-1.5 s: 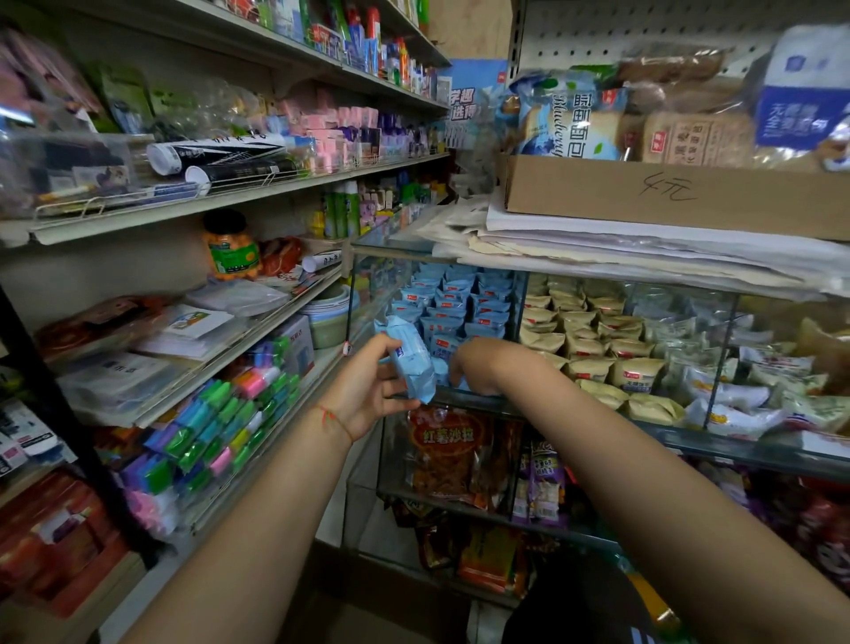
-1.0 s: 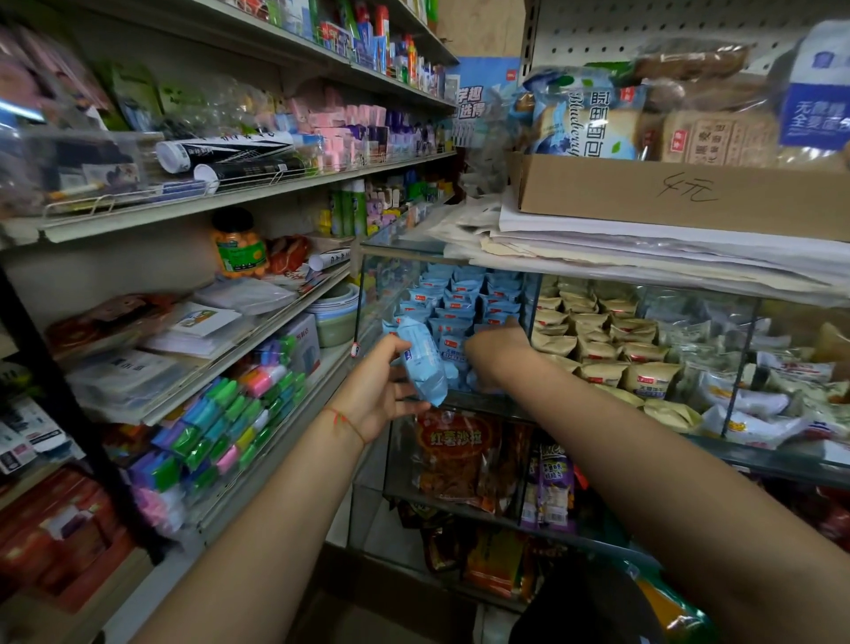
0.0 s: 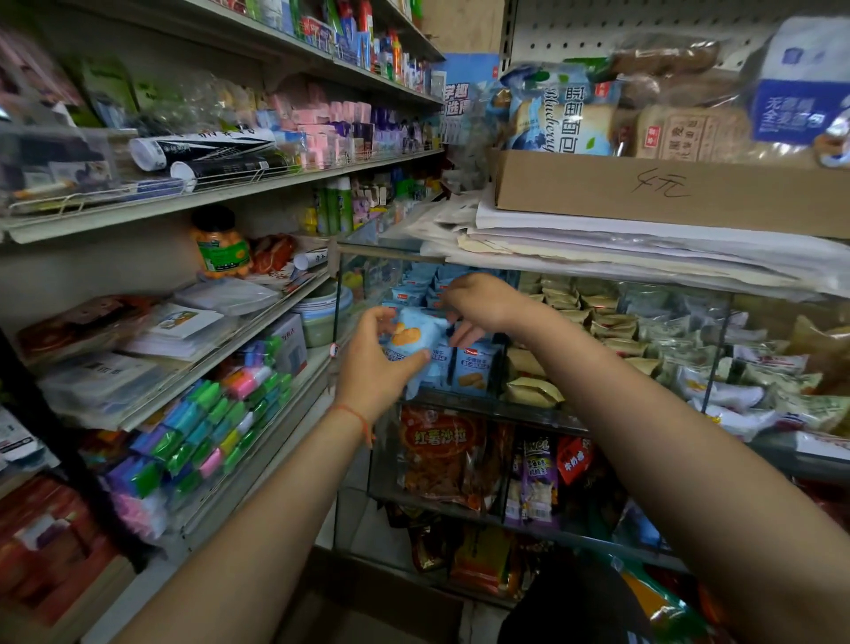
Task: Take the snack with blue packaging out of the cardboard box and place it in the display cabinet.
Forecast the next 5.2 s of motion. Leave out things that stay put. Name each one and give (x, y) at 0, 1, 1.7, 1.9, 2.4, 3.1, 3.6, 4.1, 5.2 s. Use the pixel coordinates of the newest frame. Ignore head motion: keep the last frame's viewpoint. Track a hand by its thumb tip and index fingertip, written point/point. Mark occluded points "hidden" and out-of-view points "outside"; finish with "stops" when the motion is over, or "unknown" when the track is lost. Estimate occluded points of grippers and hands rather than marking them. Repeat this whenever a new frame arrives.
light blue snack packet: (414, 335) (375, 362) (359, 364) (357, 364) (358, 363) hidden hidden hidden hidden
light blue snack packet: (474, 367) (458, 374) (468, 380) (458, 383) (466, 387) (463, 381) stops
left hand: (427, 350)/(396, 314) (428, 380)/(431, 366) (423, 384)/(422, 360) (420, 385)/(417, 355) (439, 393)/(443, 361) (402, 345)/(401, 312) (410, 337)/(405, 310) (416, 347)/(409, 335) (419, 347)/(423, 321)
right hand: (443, 298)/(441, 306) (424, 328)/(439, 310) (477, 373)/(460, 348) (467, 377)/(454, 361) (461, 359)/(456, 359) (429, 344)/(443, 315) (434, 309)/(443, 283) (438, 330)/(441, 308) (435, 299)/(445, 288)

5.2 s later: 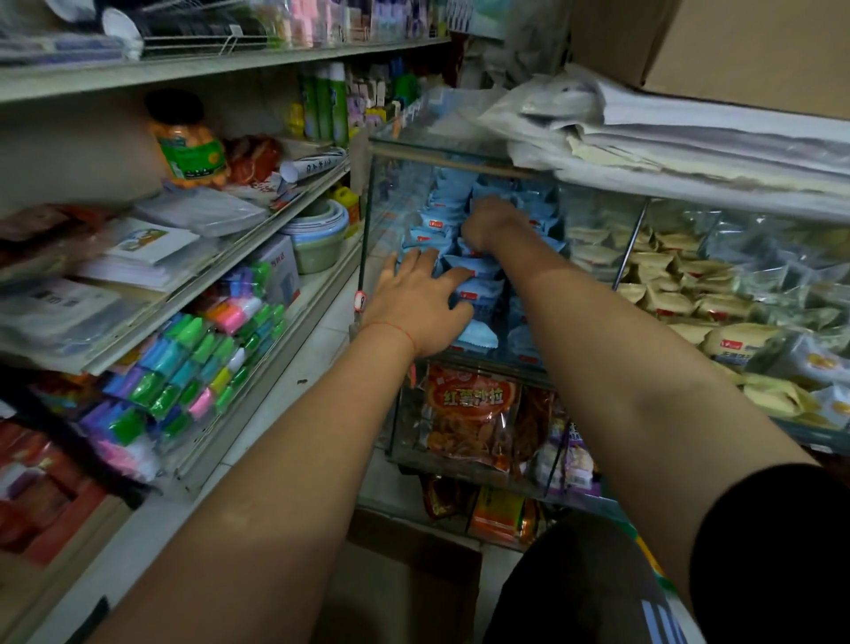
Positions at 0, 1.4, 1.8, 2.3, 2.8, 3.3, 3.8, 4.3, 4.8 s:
left hand: (466, 298)/(468, 262) (454, 301)/(432, 285) (448, 293)/(422, 260) (457, 278)/(439, 262) (451, 280)/(440, 265) (456, 284)/(443, 270) stops
right hand: (476, 230)/(486, 216) (431, 264)/(411, 246) (427, 253)/(421, 251) (451, 202)/(436, 201) (452, 229)/(427, 206) (443, 201)/(433, 190) (464, 201)/(459, 210) (447, 214)/(455, 214) (424, 242)/(431, 243)

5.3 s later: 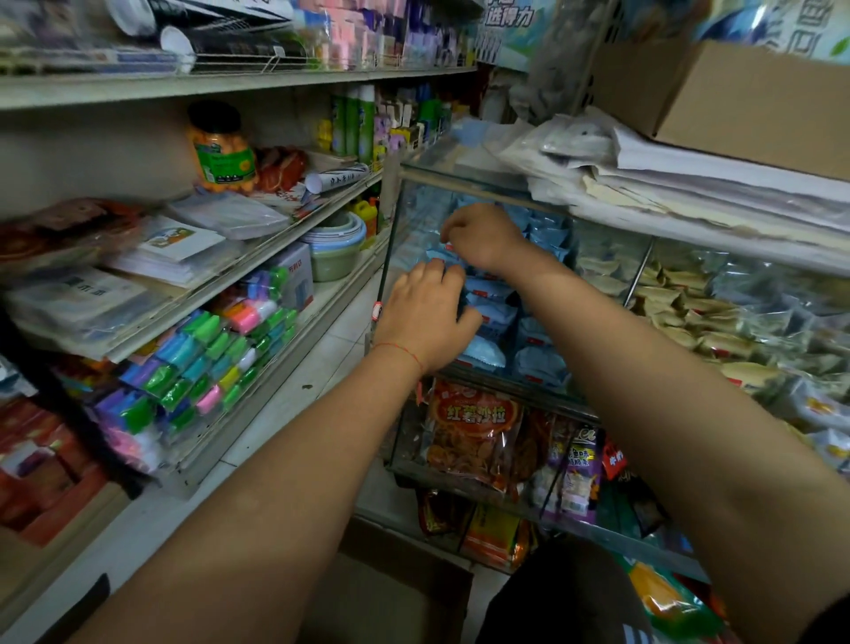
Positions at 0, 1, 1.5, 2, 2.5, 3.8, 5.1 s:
left hand: (468, 303)/(456, 284) (441, 341)/(425, 334) (443, 328)/(454, 314) (455, 296)/(452, 271) (468, 313)/(479, 288) (481, 314)/(473, 283) (480, 316)/(471, 281)
right hand: (455, 235)/(451, 246) (466, 284)/(432, 276) (482, 325)/(477, 297) (457, 345)/(465, 307) (496, 290)/(480, 287) (505, 269)/(513, 261) (473, 220)/(512, 226)

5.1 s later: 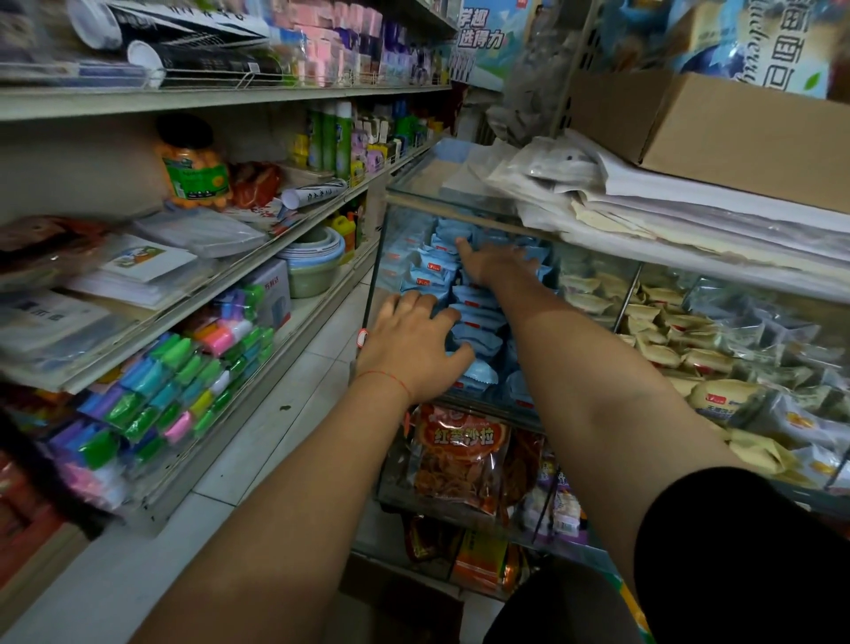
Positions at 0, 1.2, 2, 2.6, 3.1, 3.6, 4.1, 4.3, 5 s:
left hand: (468, 338)/(457, 302) (466, 337)/(449, 311) (460, 339)/(447, 312) (458, 333)/(446, 308) (462, 333)/(446, 314) (460, 331)/(447, 313) (462, 330)/(447, 314) (463, 328)/(447, 316) (446, 327)/(442, 296)
right hand: (456, 240)/(494, 245) (456, 270)/(485, 253) (483, 267)/(527, 260) (475, 277)/(526, 274) (476, 277)/(521, 274) (479, 276)/(520, 270) (446, 268)/(472, 260) (442, 258)/(471, 245) (451, 334)/(466, 302)

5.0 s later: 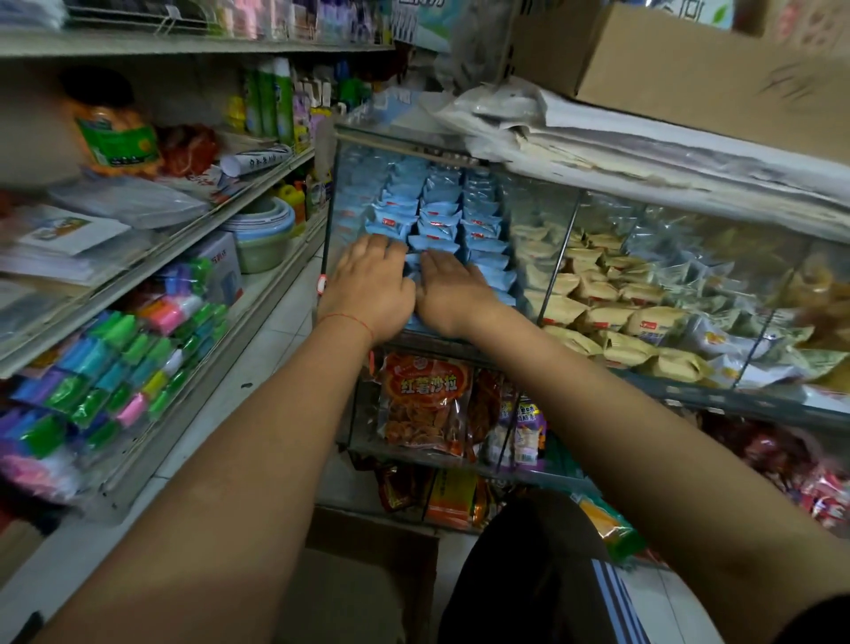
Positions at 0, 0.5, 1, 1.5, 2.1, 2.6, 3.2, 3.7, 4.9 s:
left hand: (405, 273)/(400, 244) (413, 275)/(417, 258) (416, 275)/(415, 240) (411, 273)/(411, 240) (411, 274)/(410, 248) (409, 276)/(405, 255) (402, 275)/(400, 222) (420, 330)/(409, 330) (416, 276)/(410, 237)
right hand: (411, 282)/(424, 251) (435, 257)/(437, 269) (414, 215)/(436, 222) (397, 206)/(431, 213) (378, 201)/(388, 204) (421, 211)/(469, 210) (406, 220)/(423, 198) (468, 332)/(474, 310) (445, 226)/(476, 209)

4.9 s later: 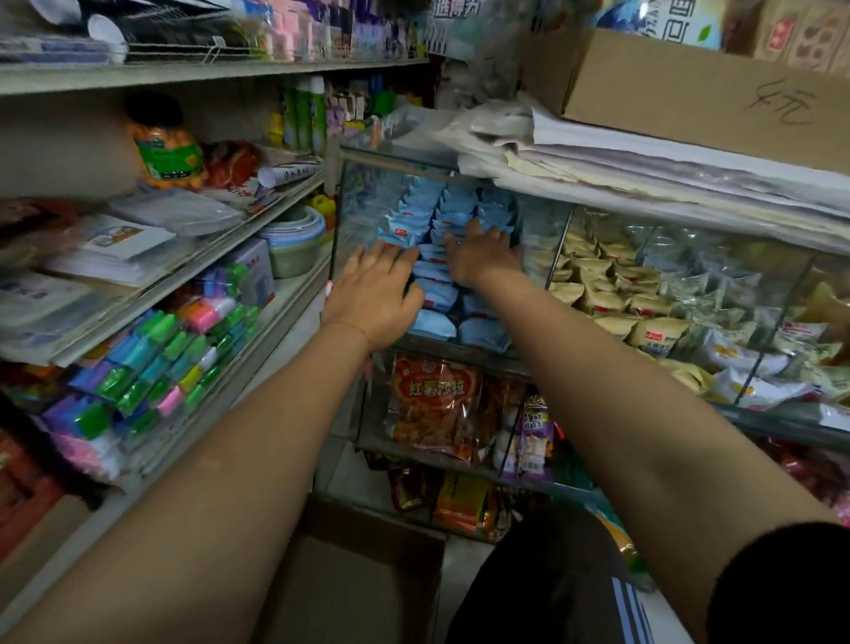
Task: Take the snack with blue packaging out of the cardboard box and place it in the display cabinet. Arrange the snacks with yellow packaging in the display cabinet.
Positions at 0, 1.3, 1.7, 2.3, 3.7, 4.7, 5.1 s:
left hand: (415, 283)/(414, 246) (415, 279)/(411, 250) (415, 279)/(408, 257) (414, 284)/(405, 268) (407, 305)/(404, 271) (409, 287)/(416, 265) (403, 275)/(402, 267)
right hand: (448, 236)/(481, 219) (462, 207)/(474, 190) (457, 223)/(477, 203) (380, 219)/(391, 213) (423, 283)/(428, 264) (426, 258)/(428, 248) (427, 243)/(427, 262)

